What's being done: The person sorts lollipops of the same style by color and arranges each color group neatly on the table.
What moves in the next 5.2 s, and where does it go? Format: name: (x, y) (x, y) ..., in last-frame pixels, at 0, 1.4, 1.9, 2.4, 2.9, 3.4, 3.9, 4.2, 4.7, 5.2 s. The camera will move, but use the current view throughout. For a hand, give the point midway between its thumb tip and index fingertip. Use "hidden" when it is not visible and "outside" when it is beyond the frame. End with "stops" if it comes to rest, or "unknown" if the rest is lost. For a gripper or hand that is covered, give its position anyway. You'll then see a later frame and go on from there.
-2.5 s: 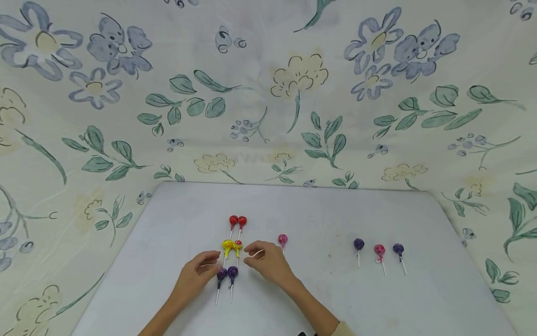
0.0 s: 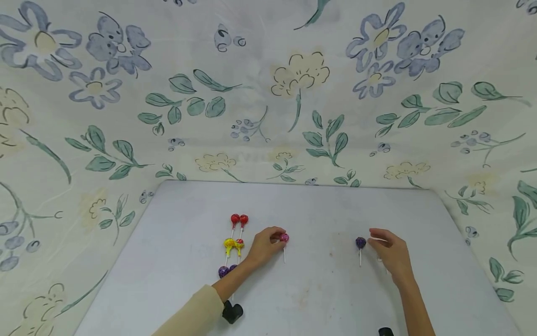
pink lollipop: (284, 240) (284, 240) (276, 234) (267, 226) stops
pink lollipop: hidden (378, 249) (378, 250) (378, 251) (378, 250) (370, 240) (343, 225) (325, 219) (300, 221) (284, 224)
left hand: (272, 236) (271, 236) (263, 230) (255, 221) stops
right hand: (354, 233) (364, 245) (363, 246) (363, 246) (363, 246) (355, 235) (329, 220) (311, 215) (287, 216) (269, 220)

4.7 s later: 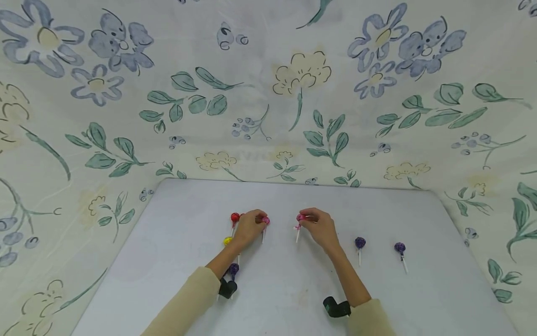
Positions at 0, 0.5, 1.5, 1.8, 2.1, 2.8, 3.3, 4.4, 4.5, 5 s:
pink lollipop: (300, 220) (284, 223) (274, 223) stops
left hand: (253, 218) (253, 219) (254, 218) (253, 217) (254, 218) (254, 218) (253, 217) (250, 214) (250, 213) (270, 221)
right hand: (287, 215) (269, 219) (261, 218) (260, 218) (260, 218) (260, 219) (261, 219) (271, 218) (274, 218) (305, 220)

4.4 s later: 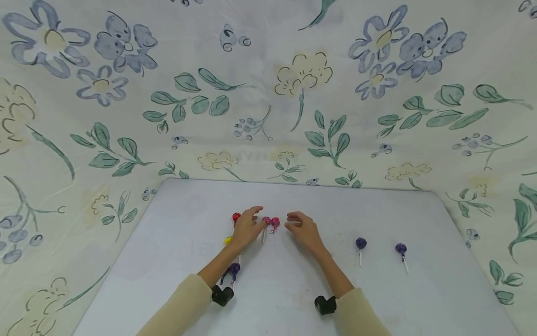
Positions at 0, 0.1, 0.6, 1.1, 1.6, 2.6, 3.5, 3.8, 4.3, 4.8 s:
left hand: (251, 214) (252, 213) (272, 221) (299, 228) (315, 233) (339, 233) (351, 236) (350, 238) stops
right hand: (273, 218) (276, 218) (306, 220) (348, 227) (373, 238) (384, 244) stops

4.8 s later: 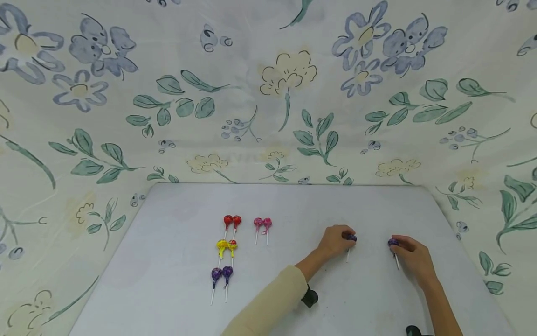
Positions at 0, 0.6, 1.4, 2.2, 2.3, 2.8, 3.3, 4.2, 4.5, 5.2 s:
purple lollipop: (352, 240) (342, 238) (307, 238) (266, 247) (261, 247) (257, 249) (254, 247) stops
purple lollipop: (393, 245) (393, 245) (393, 245) (393, 245) (392, 245) (392, 245) (393, 245) (377, 238) (360, 233) (309, 232)
left hand: (340, 237) (330, 235) (296, 235) (254, 244) (250, 243) (245, 246) (243, 243) stops
right hand: (376, 241) (377, 240) (376, 241) (376, 241) (375, 241) (376, 241) (376, 240) (359, 234) (343, 228) (293, 229)

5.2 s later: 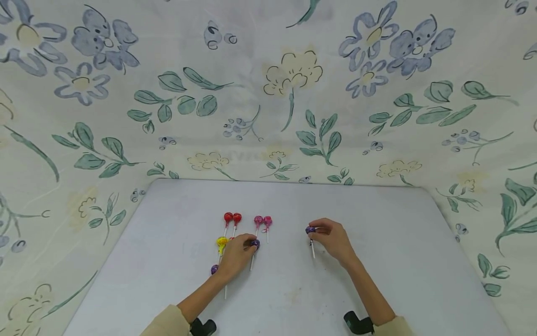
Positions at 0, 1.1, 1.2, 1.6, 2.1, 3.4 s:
purple lollipop: (310, 232) (272, 247) stops
right hand: (295, 230) (257, 243) stops

